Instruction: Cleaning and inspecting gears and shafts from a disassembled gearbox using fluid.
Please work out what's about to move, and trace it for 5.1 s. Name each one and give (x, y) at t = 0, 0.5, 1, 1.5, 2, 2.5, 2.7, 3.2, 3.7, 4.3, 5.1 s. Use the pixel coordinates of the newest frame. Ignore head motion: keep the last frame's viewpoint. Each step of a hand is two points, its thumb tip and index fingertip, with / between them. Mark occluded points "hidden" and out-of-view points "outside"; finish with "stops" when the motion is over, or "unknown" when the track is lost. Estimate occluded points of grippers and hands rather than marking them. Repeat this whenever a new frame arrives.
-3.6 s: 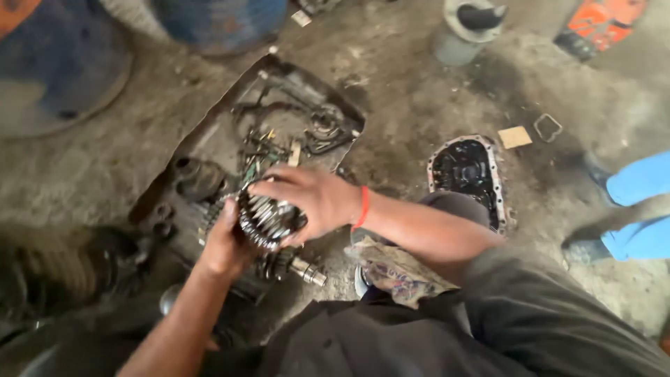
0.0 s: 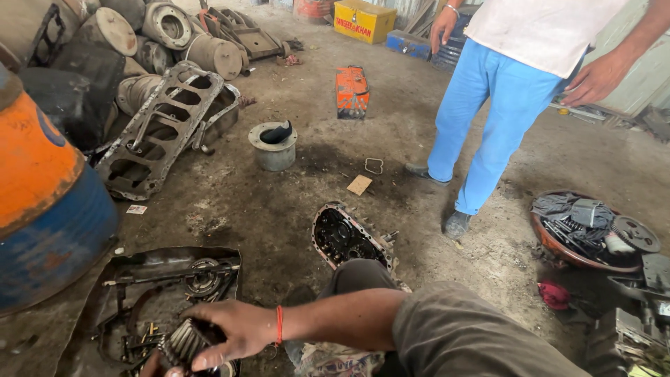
helical gear with toothed ring: (191, 346) (177, 375) outside (202, 354) (197, 353) (191, 361) (185, 374) (187, 349) (203, 349) (190, 352) (192, 350)
right hand: (204, 366)/(191, 322) outside/(148, 365) outside/(145, 368) (210, 332)/(188, 342) (200, 325)/(176, 348) outside/(168, 333) outside/(163, 343) outside/(175, 327) (212, 341)/(189, 323) (201, 362)/(179, 322) (200, 359)/(178, 314)

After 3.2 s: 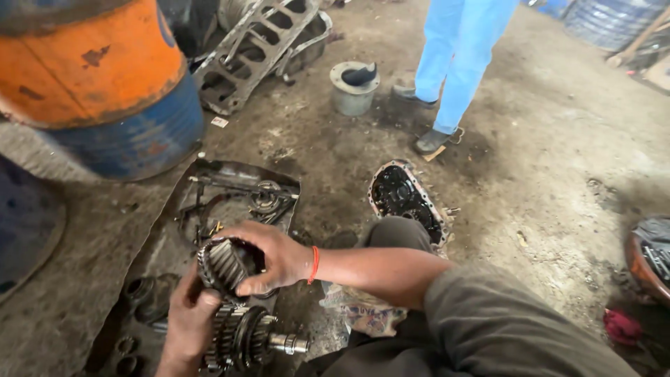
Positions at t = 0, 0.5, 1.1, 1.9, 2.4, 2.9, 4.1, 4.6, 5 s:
helical gear with toothed ring: (228, 266) (242, 269) (232, 269) (233, 267) (257, 244) (243, 255) (224, 288) (225, 286) (231, 284)
left hand: (215, 293)/(213, 252) (247, 289)/(211, 247) (211, 280)/(210, 261) (205, 284)/(225, 266) (210, 255)/(234, 246) (198, 279)/(201, 259) (232, 308)/(197, 270) (248, 320)/(177, 278) (230, 299)/(207, 265)
right hand: (242, 302)/(219, 245) (249, 264)/(232, 244) (238, 279)/(224, 241) (238, 277)/(223, 234) (260, 251)/(240, 225) (254, 234)/(229, 242) (240, 307)/(217, 259) (244, 276)/(222, 256) (241, 299)/(222, 256)

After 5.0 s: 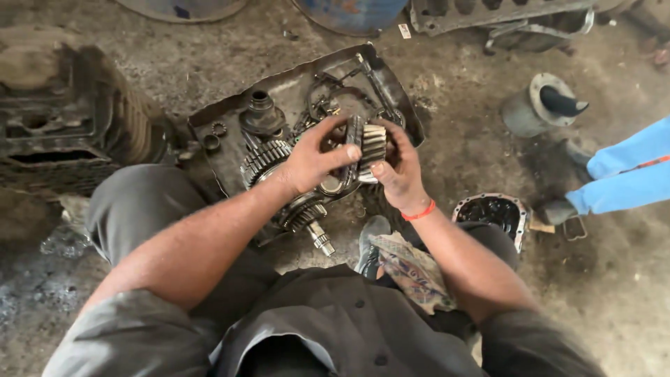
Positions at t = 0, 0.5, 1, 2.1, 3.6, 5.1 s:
helical gear with toothed ring: (364, 150) (365, 142) (372, 136) (359, 134) (356, 124) (370, 140)
left hand: (358, 160)/(351, 120) (356, 165)/(349, 108) (361, 173)/(379, 100) (351, 168)/(367, 93) (344, 147)/(338, 97) (353, 178)/(378, 100)
right hand: (377, 168)/(373, 124) (381, 161)/(375, 117) (396, 128)/(371, 112) (381, 126)/(354, 112) (378, 144)/(357, 106) (387, 138)/(357, 112)

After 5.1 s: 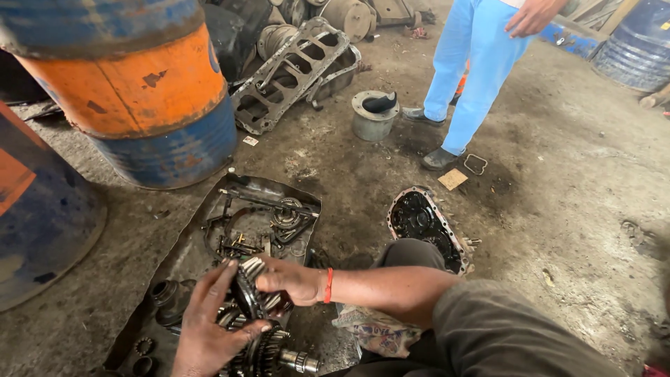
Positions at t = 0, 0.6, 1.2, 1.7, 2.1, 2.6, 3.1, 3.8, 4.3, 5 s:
helical gear with toothed ring: (258, 291) (256, 294) (250, 295) (250, 301) (254, 298) (251, 301) (249, 296) (256, 309) (252, 309) (272, 314)
left hand: (270, 331)/(235, 263) (267, 332)/(240, 261) (238, 296)/(226, 274) (225, 295)/(243, 289) (272, 328)/(231, 263) (268, 329)/(233, 266) (231, 294)/(232, 284) (222, 294)/(251, 295) (216, 293)/(243, 288) (273, 350)/(264, 274)
right hand: (263, 284)/(237, 273) (260, 266)/(246, 299) (258, 301)/(239, 272) (259, 330)/(242, 274) (260, 289)/(241, 278) (255, 275)/(245, 306) (257, 314)/(243, 271) (271, 339)/(244, 282) (268, 338)/(241, 285) (265, 274)/(260, 314)

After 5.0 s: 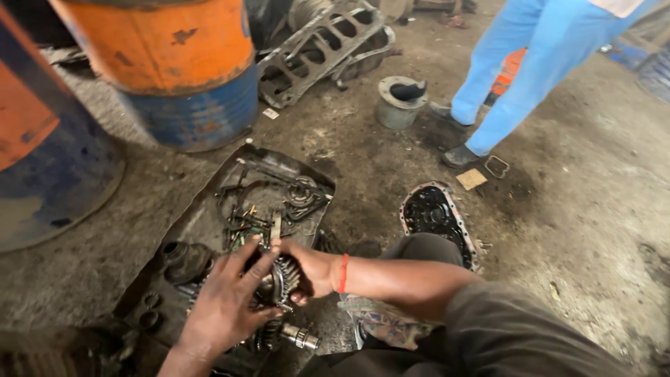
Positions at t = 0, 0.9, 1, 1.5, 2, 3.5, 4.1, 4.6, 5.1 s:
helical gear with toothed ring: (278, 281) (258, 292) (263, 297) (283, 278) (286, 243) (329, 245) (322, 234) (318, 228) (318, 228)
short steel shaft: hidden hidden hidden hidden hidden (309, 256) (309, 256) (301, 255) (292, 254)
left hand: (277, 316)/(277, 241) (219, 277)/(258, 274) (223, 274)/(266, 276) (256, 259)/(282, 257) (303, 259)/(270, 226) unknown
right hand: (275, 240)/(266, 279) (267, 321)/(249, 258) (277, 324)/(252, 263) (292, 307)/(271, 252) (297, 243)/(279, 228) (332, 248)/(334, 227) (325, 233)/(326, 217) (299, 243)/(297, 239) (294, 258)/(291, 247)

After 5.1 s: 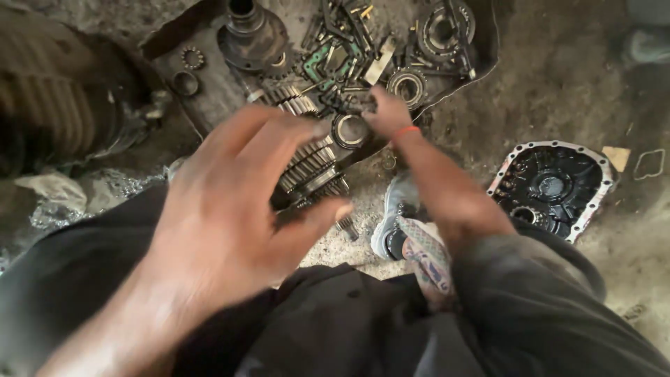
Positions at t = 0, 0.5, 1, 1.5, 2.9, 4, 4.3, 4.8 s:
short steel shaft: (362, 105) (386, 178) (400, 194) (409, 167) (370, 160) (380, 175) (383, 177) (385, 180)
left hand: (339, 208)/(313, 129) (386, 213)/(385, 142) (423, 215)/(423, 173) (431, 205)/(431, 169) (384, 191)/(392, 165) (387, 199)/(392, 158) (381, 201)/(380, 146) (390, 205)/(392, 169)
right hand: (363, 113)/(367, 97) (388, 229)/(407, 170) (440, 201)/(436, 166) (461, 143)/(448, 115) (535, 160)/(533, 144) (406, 190)/(407, 160) (418, 188)/(416, 161) (418, 189)/(434, 180)

